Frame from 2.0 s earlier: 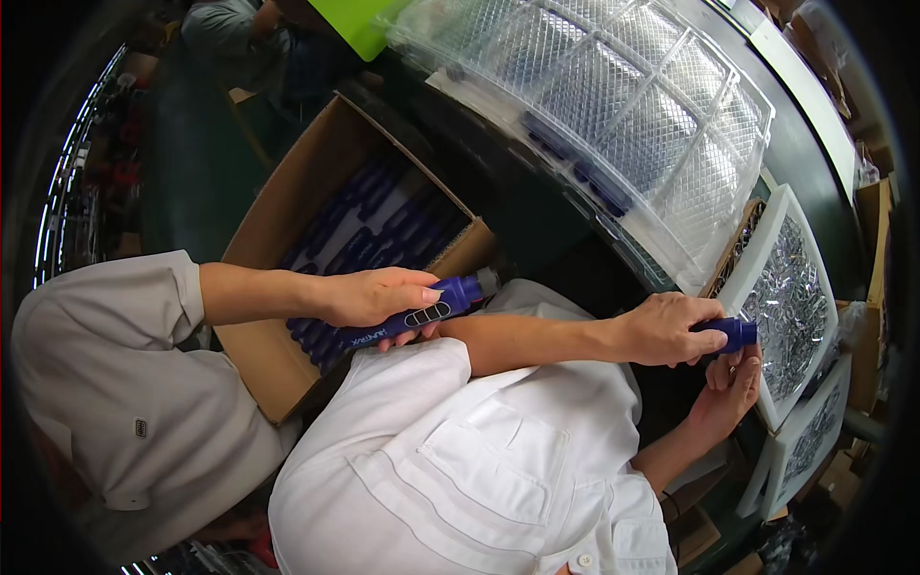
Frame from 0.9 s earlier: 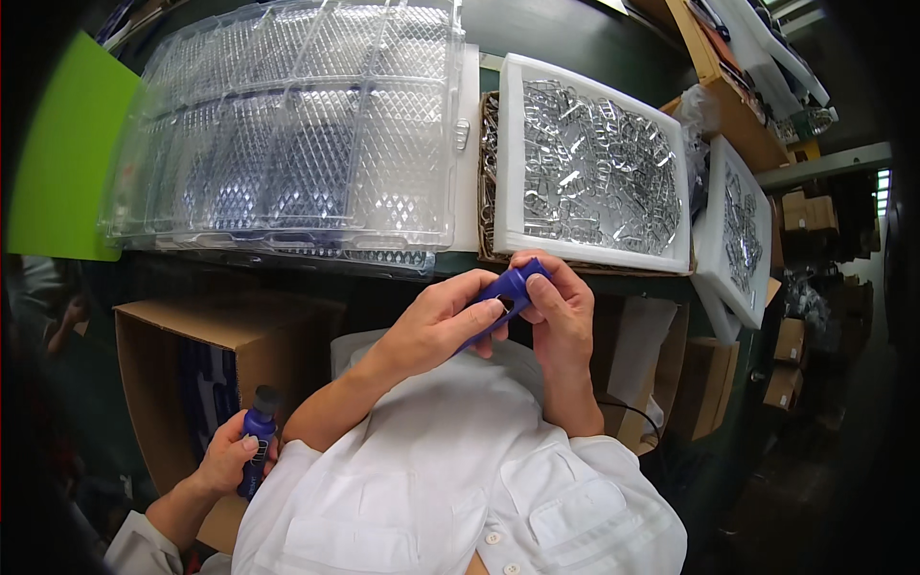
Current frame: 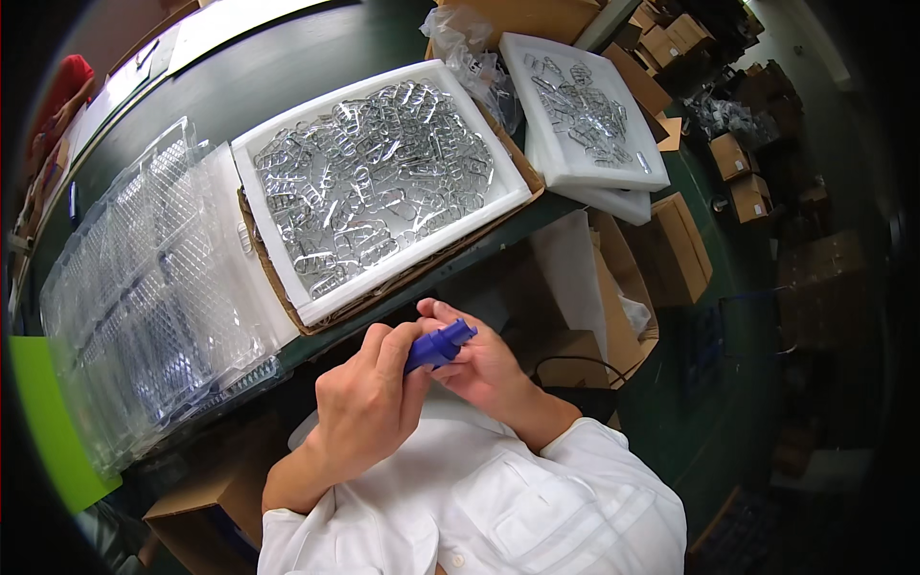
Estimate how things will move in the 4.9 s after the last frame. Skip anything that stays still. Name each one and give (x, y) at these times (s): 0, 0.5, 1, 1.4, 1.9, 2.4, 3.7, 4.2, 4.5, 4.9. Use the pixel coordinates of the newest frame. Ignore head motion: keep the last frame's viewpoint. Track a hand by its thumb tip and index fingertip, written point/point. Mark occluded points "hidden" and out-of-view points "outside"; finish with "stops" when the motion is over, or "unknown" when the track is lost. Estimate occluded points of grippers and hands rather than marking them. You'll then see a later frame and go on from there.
blue plastic housing: (428, 351) (373, 404) (368, 416) (351, 389) (369, 380) (371, 373) (361, 368) (363, 372) (363, 379) (359, 379)
chrome oval trim: hidden hidden hidden (429, 273) (342, 376) (345, 379) (341, 376) (346, 376) (346, 385) (341, 391)
left hand: (425, 372)/(420, 330) (357, 386)/(377, 357) (346, 405)/(371, 376) (305, 380)/(348, 355) (327, 400)/(358, 357) (354, 399)/(360, 361) (351, 409)/(324, 370) (354, 417)/(324, 376) (357, 427)/(325, 384) (352, 430)/(314, 386)
right hand: (445, 305)/(428, 310) (552, 97)/(563, 81) (452, 128)/(452, 108) (444, 242)/(433, 226) (356, 359)/(357, 350) (362, 357)/(359, 357) (361, 372)/(329, 311) (363, 358)/(336, 315) (364, 365)/(334, 323) (358, 373)/(323, 324)

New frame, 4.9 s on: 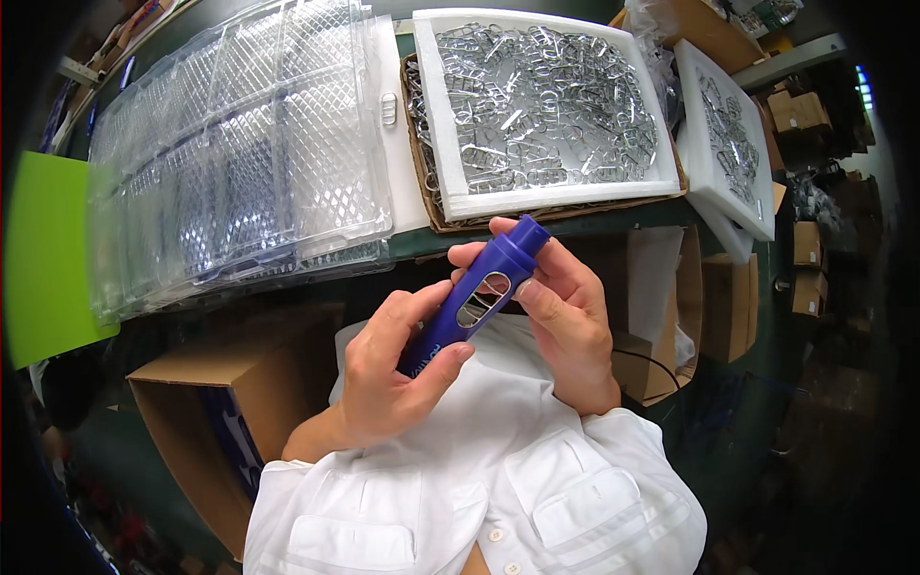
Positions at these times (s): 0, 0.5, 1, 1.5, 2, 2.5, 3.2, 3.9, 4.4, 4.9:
blue plastic housing: (476, 296) (474, 281) (436, 208) outside outside stops
blue plastic housing: hidden hidden hidden hidden hidden hidden hidden (381, 321) (426, 232) (476, 276)
chrome oval trim: (483, 299) (478, 293) (466, 215) outside hidden hidden hidden hidden hidden hidden
chrome oval trim: hidden hidden hidden hidden hidden hidden hidden hidden (439, 340) (492, 256)
left hand: (463, 348)/(447, 285) (445, 346)/(425, 281) (394, 270)/(385, 204) outside (95, 175)/(91, 150) (250, 434)/(241, 430) (243, 388)/(222, 380) (303, 442)/(278, 422) (391, 252)/(416, 217) (458, 299)/(493, 254)
right hand: (528, 284)/(494, 219) (527, 285)/(501, 209) (565, 247)/(564, 171) (627, 181)/(627, 153) (554, 115)/(556, 95) (584, 95)/(576, 74) (621, 107)/(616, 92) (406, 409)/(391, 409) (457, 325)/(447, 314) (512, 242)/(516, 229)

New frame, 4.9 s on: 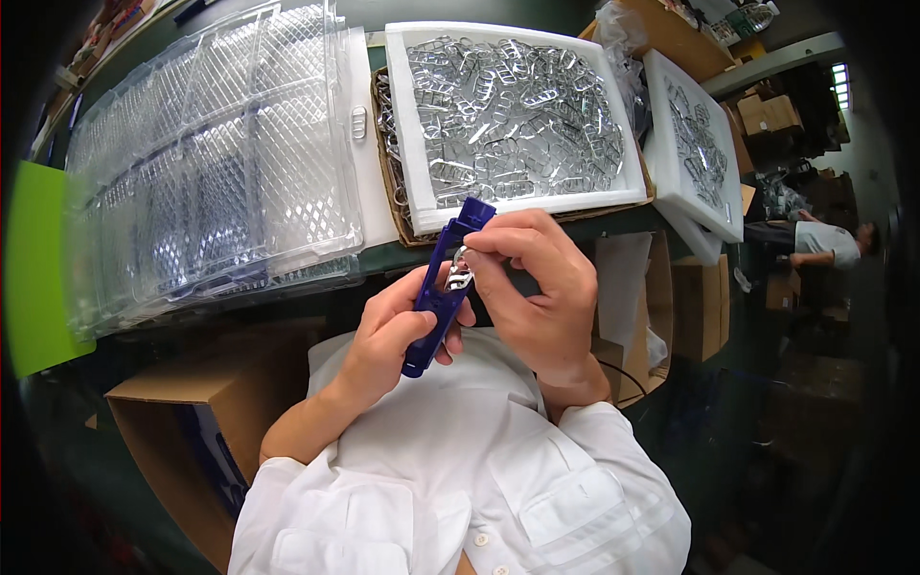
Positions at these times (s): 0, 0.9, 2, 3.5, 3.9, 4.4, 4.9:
blue plastic housing: (444, 287) (439, 285) (452, 293) (241, 3) stops
chrome oval trim: (459, 270) (428, 277) (456, 286) hidden hidden hidden hidden
left hand: (427, 313)/(460, 267) (432, 293)/(445, 283) (445, 343)/(408, 270) (85, 92)/(84, 61) (179, 459)/(175, 453) (239, 456)/(223, 439) (220, 446)/(241, 451)
right hand: (478, 256)/(482, 243) (451, 264)/(453, 250) (507, 289)/(507, 191) (551, 115)/(545, 98) (554, 106)/(550, 91) (588, 101)/(583, 84) (596, 148)/(592, 129)

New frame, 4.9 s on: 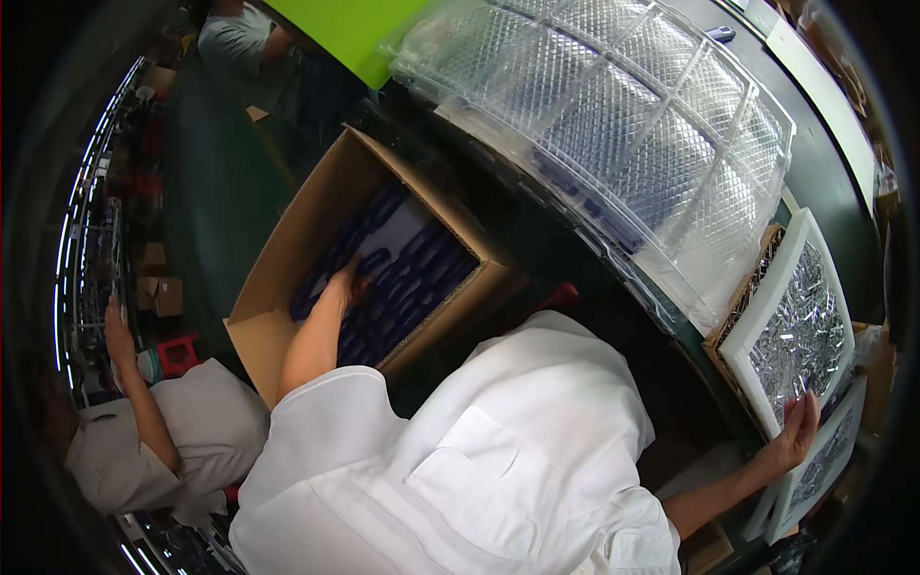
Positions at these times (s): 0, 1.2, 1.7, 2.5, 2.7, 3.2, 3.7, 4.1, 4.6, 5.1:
blue plastic housing: hidden (660, 385) (654, 379) (655, 366) (661, 374) (653, 410) (787, 184) (763, 84) stops
chrome oval trim: hidden (742, 408) (715, 393) (707, 391) (716, 397) (727, 442) (864, 240) hidden hidden hidden
left hand: (355, 252)/(364, 273) (703, 400)/(713, 400) (690, 399)/(706, 387) (699, 384)/(697, 388) (698, 407)/(711, 393) (683, 440)/(740, 412) (838, 250)/(850, 218) (802, 67)/(808, 59) (317, 120)/(333, 111) (385, 219)/(380, 202)
right hand: (803, 407)/(811, 394) (750, 414)/(760, 413) (728, 393)/(740, 396) (717, 385)/(736, 380) (735, 396)/(754, 389) (730, 440)/(750, 432) (764, 435)/(778, 432) (780, 444)/(789, 440) (801, 367)/(806, 357) (801, 365)/(806, 346)

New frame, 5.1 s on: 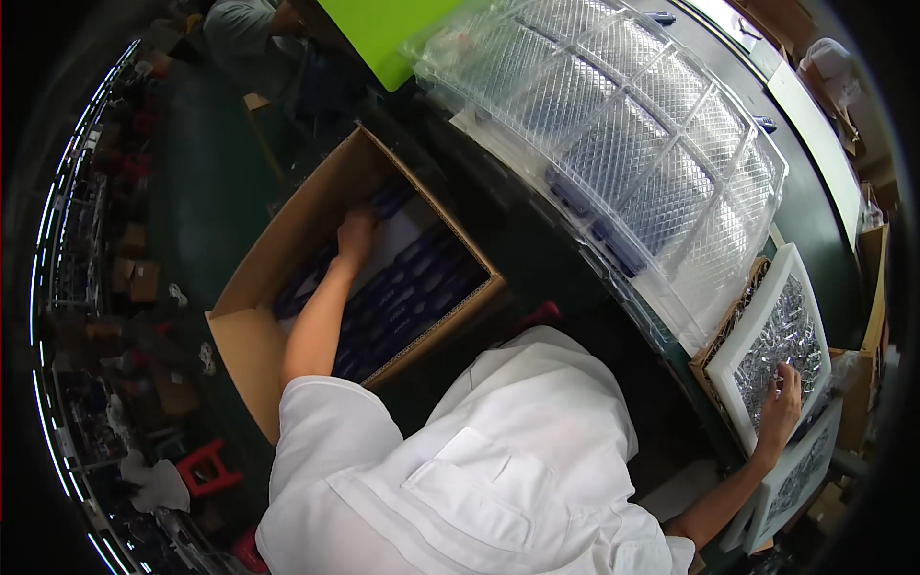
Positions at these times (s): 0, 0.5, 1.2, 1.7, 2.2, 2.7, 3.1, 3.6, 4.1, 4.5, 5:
blue plastic housing: hidden hidden hidden hidden (426, 235) (667, 410) (659, 399) (665, 398) (671, 402) (677, 427) (677, 425)
chrome oval trim: hidden hidden hidden (759, 398) (754, 416) (713, 420) (693, 402) (689, 406) (698, 409) (715, 441) (716, 439)
left hand: (380, 225)/(377, 208) (380, 223)/(378, 203) (359, 232)/(352, 222) (355, 211)/(364, 222) (475, 316)/(496, 258) (687, 415)/(690, 412) (671, 402)/(682, 396) (677, 410)/(681, 405) (685, 415)/(696, 401) (679, 443)/(729, 415) (681, 443)/(724, 425)
right hand: (778, 386)/(784, 369) (784, 388)/(793, 374) (778, 416)/(782, 409) (763, 408)/(769, 405) (762, 420)/(772, 415) (727, 423)/(735, 425) (706, 405)/(716, 408) (698, 405)/(717, 397) (708, 408)/(728, 404) (712, 444)/(744, 434) (716, 438)/(744, 430)

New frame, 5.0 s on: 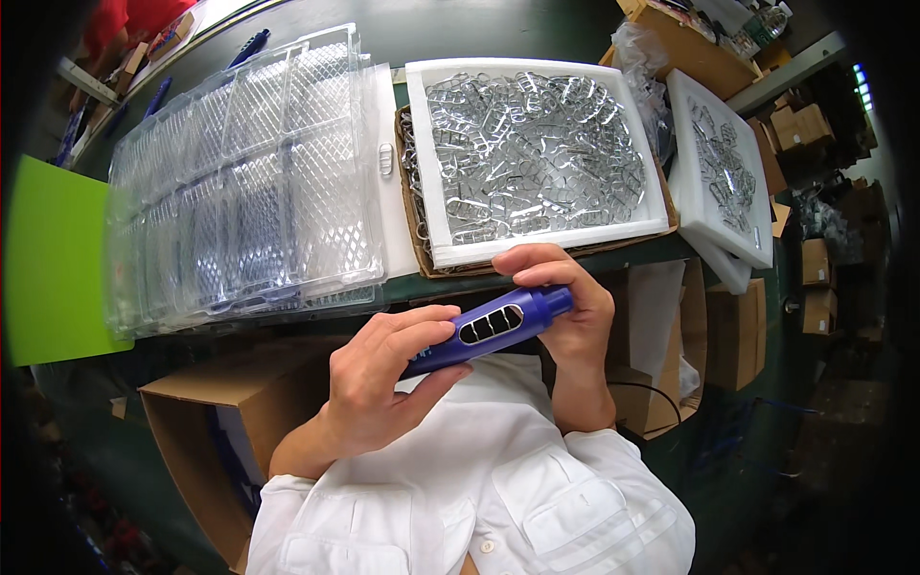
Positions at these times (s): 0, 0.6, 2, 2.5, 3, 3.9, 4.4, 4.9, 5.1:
blue plastic housing: (482, 329) (371, 52) (283, 37) stops
blue plastic housing: hidden hidden hidden hidden hidden (159, 420) (448, 299) (468, 320) (460, 312)
chrome oval trim: (490, 325) (395, 9) hidden hidden hidden hidden hidden hidden hidden
chrome oval trim: hidden hidden hidden hidden (623, 176) (573, 235) (519, 294) (467, 316) (456, 318)
left hand: (460, 368)/(453, 323) (366, 74)/(369, 24) (247, 424)/(244, 419) (258, 407)/(253, 401) (231, 415)/(227, 410) (160, 438)/(154, 402) (420, 306)/(463, 272) (452, 352)/(478, 313) (452, 337)/(468, 311)
right hand: (507, 312)/(517, 277) (581, 238)/(590, 214) (596, 116)/(591, 101) (619, 151)/(615, 129) (638, 188)/(640, 169) (590, 208)/(601, 200) (540, 277)/(548, 260) (489, 296)/(498, 295) (482, 299)/(492, 294)

